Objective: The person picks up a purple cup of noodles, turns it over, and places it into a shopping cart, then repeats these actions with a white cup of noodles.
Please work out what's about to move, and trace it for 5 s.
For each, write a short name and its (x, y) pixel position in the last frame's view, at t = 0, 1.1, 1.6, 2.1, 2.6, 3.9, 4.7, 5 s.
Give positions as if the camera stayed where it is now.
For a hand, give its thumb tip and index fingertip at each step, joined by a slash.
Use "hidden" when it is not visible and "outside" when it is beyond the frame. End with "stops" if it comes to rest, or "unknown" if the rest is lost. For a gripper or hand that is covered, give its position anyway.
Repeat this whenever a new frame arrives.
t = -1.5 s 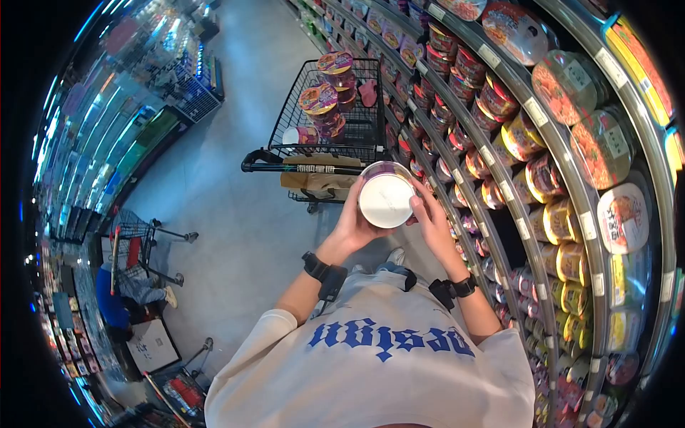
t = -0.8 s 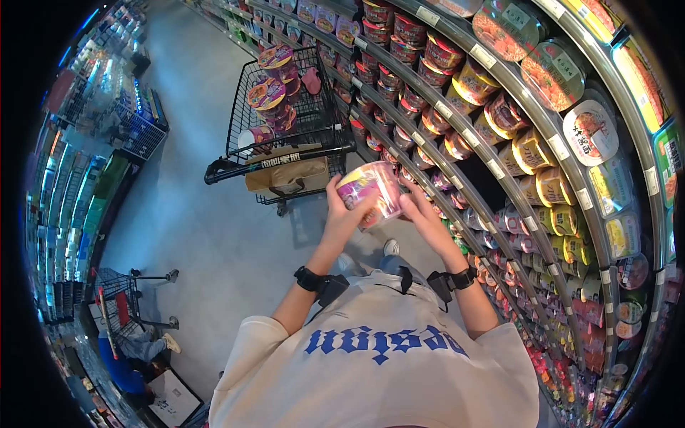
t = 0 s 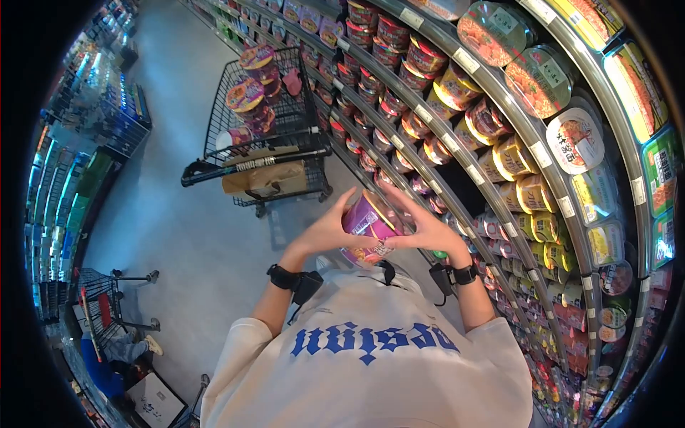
purple noodle cup: (370, 223) (466, 189) (455, 178) hidden hidden hidden hidden hidden
left hand: (373, 243)/(354, 190) (301, 288)/(299, 286) (322, 283)/(321, 279) (329, 282)/(327, 278) (330, 281)/(328, 278) (304, 236)/(302, 230) (252, 112)/(252, 117) (239, 96)/(234, 109)
right hand: (386, 246)/(386, 182) (459, 191)/(476, 188) (456, 190)/(468, 178) (458, 165)/(470, 159) (463, 172)/(474, 161) (451, 222)/(458, 207) (433, 189)/(429, 185) (413, 162)/(411, 161)

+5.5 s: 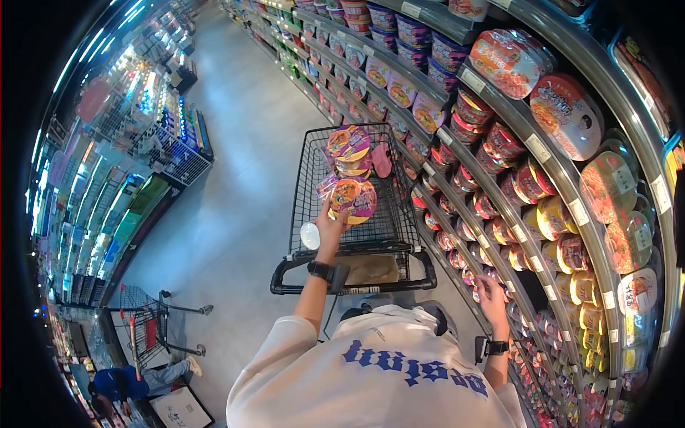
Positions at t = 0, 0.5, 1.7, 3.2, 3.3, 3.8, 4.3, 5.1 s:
purple noodle cup: (352, 201) (469, 270) (474, 344) (446, 379) (446, 375) (445, 372) (525, 307) (545, 293)
left hand: (347, 211)/(337, 198) (442, 283)/(463, 255) (449, 325)/(473, 320) (423, 387)/(427, 368) (427, 386)/(420, 361) (429, 388)/(422, 367) (389, 362)/(390, 356) (398, 365)/(397, 362)
right hand: (480, 283)/(478, 278) (485, 294)/(504, 248) (521, 346)/(518, 317) (462, 390)/(458, 362) (456, 386)/(458, 356) (457, 374)/(456, 359) (522, 309)/(538, 299) (542, 295)/(549, 293)

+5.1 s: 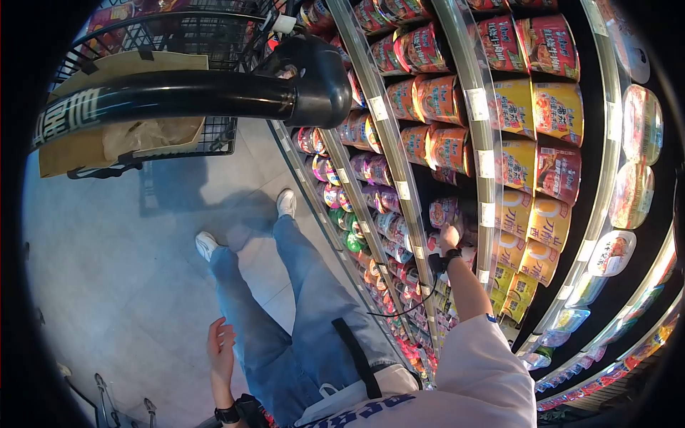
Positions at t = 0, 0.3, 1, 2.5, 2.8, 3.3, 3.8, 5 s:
purple noodle cup: (445, 213) (444, 210) (457, 192) hidden hidden hidden hidden hidden
left hand: (228, 329)/(225, 319) (231, 328)/(227, 318) (250, 309)/(246, 303) (246, 391)/(227, 350) unknown
right hand: (445, 214)/(452, 214) (445, 217)/(458, 208) (459, 192)/(467, 192) (409, 224)/(408, 214) (438, 209)/(427, 207) (476, 190)/(467, 184) (464, 184)/(452, 172) (563, 205)/(544, 169)

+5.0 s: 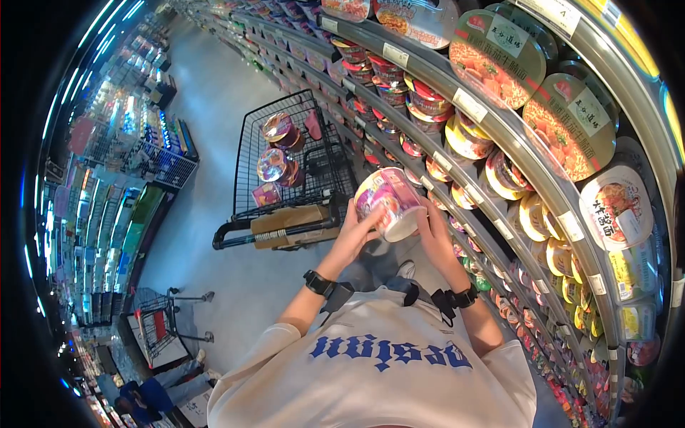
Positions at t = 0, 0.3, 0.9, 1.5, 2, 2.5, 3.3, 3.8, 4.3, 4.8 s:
purple noodle cup: (389, 203) (379, 211) (350, 215) (350, 216) (353, 247) (402, 272) (505, 239) (514, 226) (517, 224) (500, 227)
left hand: (377, 206)/(372, 197) (352, 204)/(375, 206) (324, 210)/(358, 212) (338, 219)/(349, 209) (355, 274)/(331, 216) (379, 299)/(374, 261) (375, 317)/(370, 309) (375, 320)/(370, 314) (374, 317)/(369, 311) (340, 299)/(337, 290)
right hand: (413, 217)/(420, 199) (400, 223)/(407, 200) (363, 222)/(373, 195) (372, 250)/(382, 223) (357, 261)/(386, 231) (402, 271)/(415, 269) (498, 243)/(513, 255) (508, 225)/(523, 215) (510, 222)/(527, 212) (483, 248)/(495, 240)

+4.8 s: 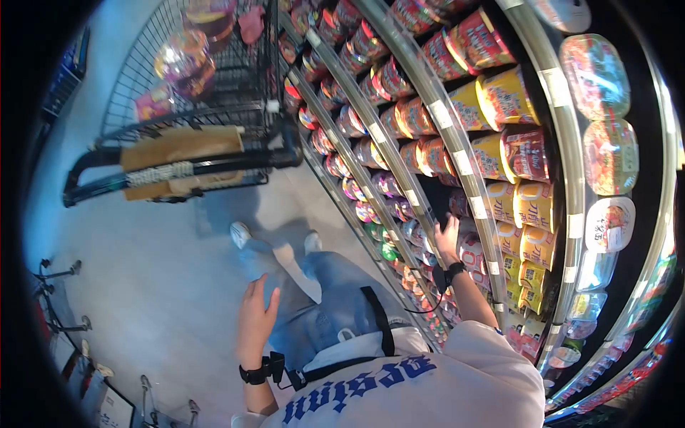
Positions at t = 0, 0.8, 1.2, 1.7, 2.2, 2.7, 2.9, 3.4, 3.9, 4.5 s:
purple noodle cup: (183, 58) (183, 58) (182, 57) (187, 55) (359, 82) (459, 210) (454, 223) (386, 234) (366, 240) (362, 251)
left hand: (276, 291)/(265, 276) (142, 79)/(154, 80) (162, 70)/(167, 76) (170, 69)/(174, 60) (287, 43)/(319, 45) (467, 176)/(454, 182) (468, 182)/(446, 182) (382, 200)/(357, 171) (370, 219)/(338, 186) (332, 252)/(346, 275)
right hand: (437, 222)/(448, 214) (422, 210)/(416, 205) (422, 205)/(417, 200) (375, 193)/(371, 189) (429, 185)/(470, 94) (464, 264)/(472, 215) (475, 266)/(499, 198) (409, 267)/(414, 203) (420, 218)/(368, 216) (407, 213)/(366, 239)

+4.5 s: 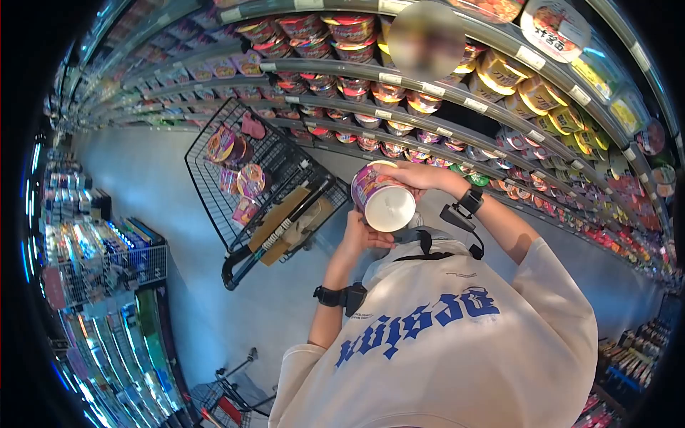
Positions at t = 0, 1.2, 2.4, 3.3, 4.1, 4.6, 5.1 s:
purple noodle cup: (383, 197) (394, 196) (453, 119) (448, 119) (456, 114) (456, 115) (450, 117)
left hand: (361, 208)/(386, 214) (393, 214)/(368, 191) (393, 271)/(384, 271) (397, 270)/(391, 269) (401, 273)/(396, 271) (398, 271)/(393, 269) (394, 270)/(388, 268)
right hand: (377, 166)/(387, 189) (416, 196)/(408, 174) (453, 121)/(469, 124) (454, 125)/(464, 111) (462, 112)/(458, 102) (465, 116)/(460, 106) (460, 113)/(463, 101)

